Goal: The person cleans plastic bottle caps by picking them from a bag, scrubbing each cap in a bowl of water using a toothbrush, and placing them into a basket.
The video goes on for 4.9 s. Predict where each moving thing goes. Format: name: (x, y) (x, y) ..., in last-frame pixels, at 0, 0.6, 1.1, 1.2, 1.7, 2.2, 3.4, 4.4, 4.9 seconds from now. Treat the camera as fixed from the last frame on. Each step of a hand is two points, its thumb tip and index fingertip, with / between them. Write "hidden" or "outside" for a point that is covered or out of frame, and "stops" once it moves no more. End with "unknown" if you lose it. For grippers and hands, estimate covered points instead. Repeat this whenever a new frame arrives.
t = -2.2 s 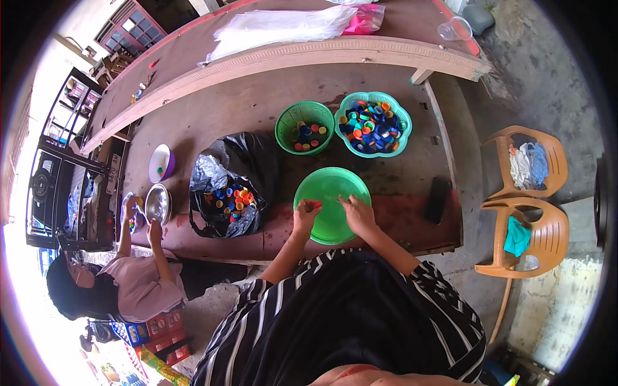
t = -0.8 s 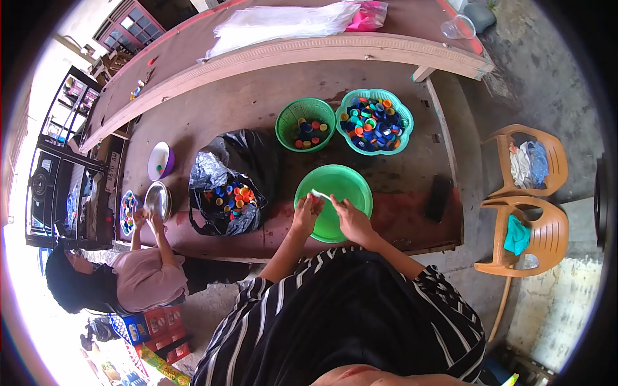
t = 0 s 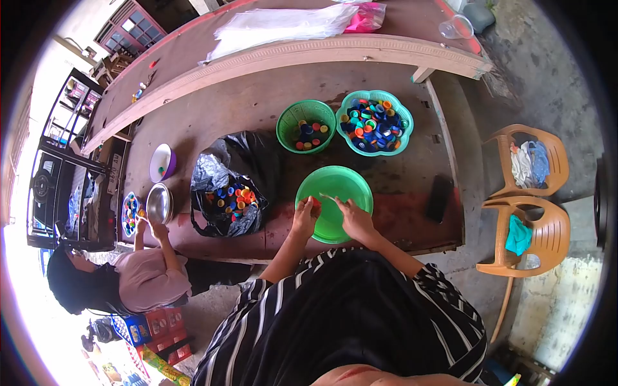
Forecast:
white toothbrush: (334, 199) (344, 201) (331, 204) (335, 203) (352, 206) (357, 216) (342, 223) (350, 213) (342, 218)
red bottle cap: (316, 204) (315, 202) (318, 201) (317, 200) (322, 201) (327, 216) hidden hidden hidden
left hand: (308, 197)/(313, 199) (313, 199)/(315, 198) (316, 199)/(316, 197) (316, 199)/(316, 196) (325, 206)/(321, 197) (327, 222)/(328, 212) (222, 189)/(219, 185) (238, 200)/(235, 195) (231, 198)/(228, 193)
right hand: (346, 217)/(336, 200) (348, 212)/(339, 196) (345, 222)/(340, 206) (348, 220)/(341, 203) (368, 224)/(360, 208) (370, 233)/(365, 217) (350, 244)/(349, 228) (343, 237)/(355, 219) (340, 236)/(349, 220)

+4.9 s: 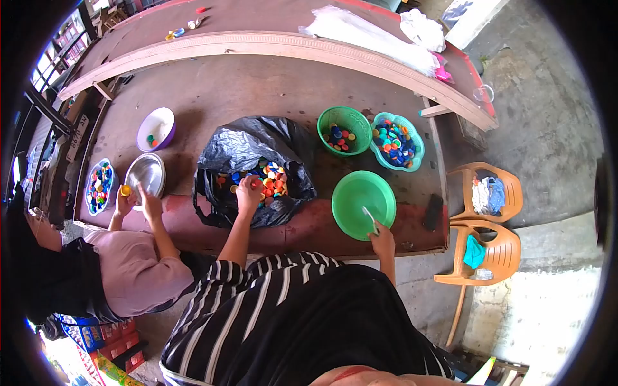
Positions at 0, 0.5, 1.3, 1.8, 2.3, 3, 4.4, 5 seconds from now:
white toothbrush: (372, 218) (365, 209) (375, 204) (372, 207) (371, 206) (376, 209) (376, 203) (371, 203)
red bottle cap: (255, 184) (327, 203) (355, 209) (355, 204) (350, 201) (349, 202) (349, 201) (354, 200)
left hand: (260, 184)/(257, 178) (331, 208)/(326, 198) (359, 209)/(357, 206) (353, 199)/(355, 200) (353, 197)/(354, 196) (357, 206)/(353, 199) (356, 202)/(353, 199) (353, 194)/(353, 195)
right hand: (370, 234)/(377, 221) (366, 219)/(366, 207) (384, 218)/(380, 207) (379, 225)/(378, 210) (380, 221)/(377, 206) (383, 224)/(380, 210) (383, 216)/(378, 202) (379, 221)/(376, 204)

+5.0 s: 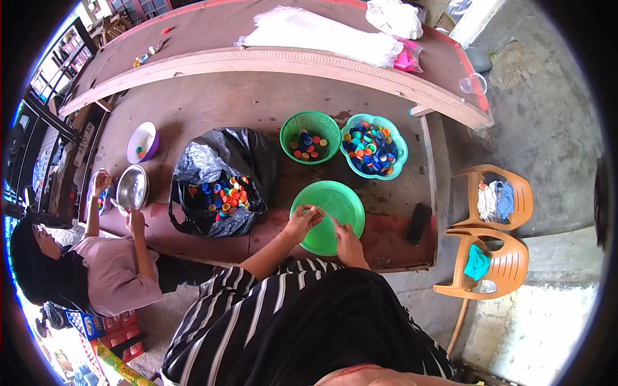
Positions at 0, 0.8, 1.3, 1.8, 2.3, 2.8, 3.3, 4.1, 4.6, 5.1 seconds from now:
white toothbrush: (329, 217) (342, 222) (339, 232) (338, 233) (334, 234) (323, 220) (324, 223) (326, 220) (333, 221) (333, 223)
red bottle cap: (314, 212) (315, 179) hidden hidden hidden hidden hidden hidden hidden hidden
red-orange bottle cap: hidden hidden hidden hidden hidden (250, 215) (313, 216) (314, 212) (313, 216) (309, 218)
left hand: (312, 207)/(314, 207) (318, 184)/(318, 179) (262, 197)/(259, 191) (226, 196)/(222, 195) (221, 194)/(216, 196) (251, 217)/(248, 218) (315, 217)/(316, 214) (315, 212)/(317, 209) (321, 223)/(317, 216) (315, 222)/(314, 218)
right hand: (338, 237)/(335, 219) (351, 239)/(349, 224) (347, 250)/(346, 235) (344, 251)/(344, 236) (340, 251)/(341, 237) (332, 231)/(328, 219) (332, 242)/(330, 222) (334, 239)/(332, 221) (343, 234)/(336, 219) (343, 234)/(333, 219)

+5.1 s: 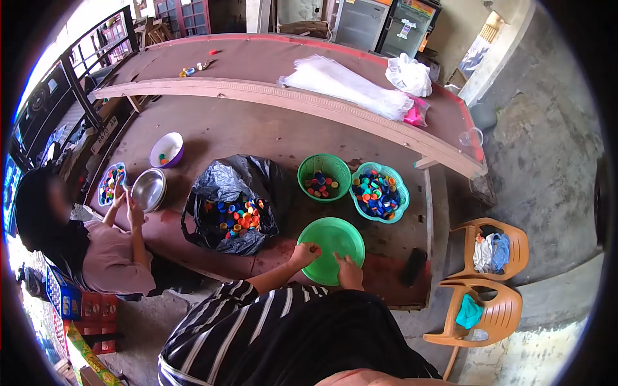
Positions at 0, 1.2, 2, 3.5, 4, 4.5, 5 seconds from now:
white toothbrush: (336, 256) (330, 247) (331, 250) (344, 263) (337, 268) (318, 270) (323, 256)
left hand: (319, 253)/(319, 250) (322, 241)/(325, 245) (320, 241)/(319, 241) (327, 213)/(329, 201) (271, 216)/(269, 205) (236, 216)/(235, 213) (239, 214)/(235, 209)
right hand: (343, 266)/(336, 252) (337, 265)/(336, 250) (340, 263)/(336, 250) (351, 277)/(350, 266) (343, 282)/(343, 269) (322, 285)/(324, 272) (327, 268)/(330, 262)

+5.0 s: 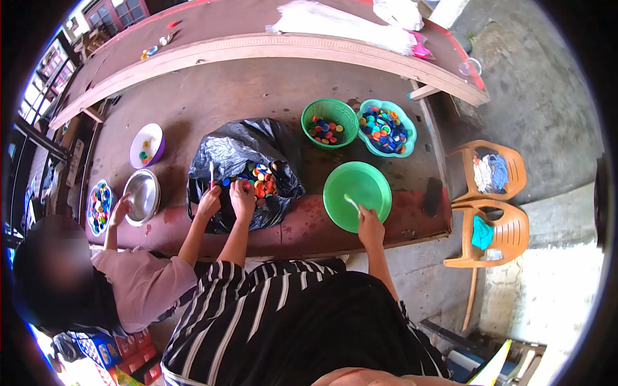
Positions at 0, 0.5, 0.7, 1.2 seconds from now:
orange bottle cap: hidden (317, 194) (336, 190) (336, 191)
left hand: (252, 185)/(246, 181) (311, 189)/(318, 191) (331, 186)/(336, 191) (332, 191)/(336, 189)
right hand: (361, 215)/(362, 208) (359, 205)/(358, 204) stops

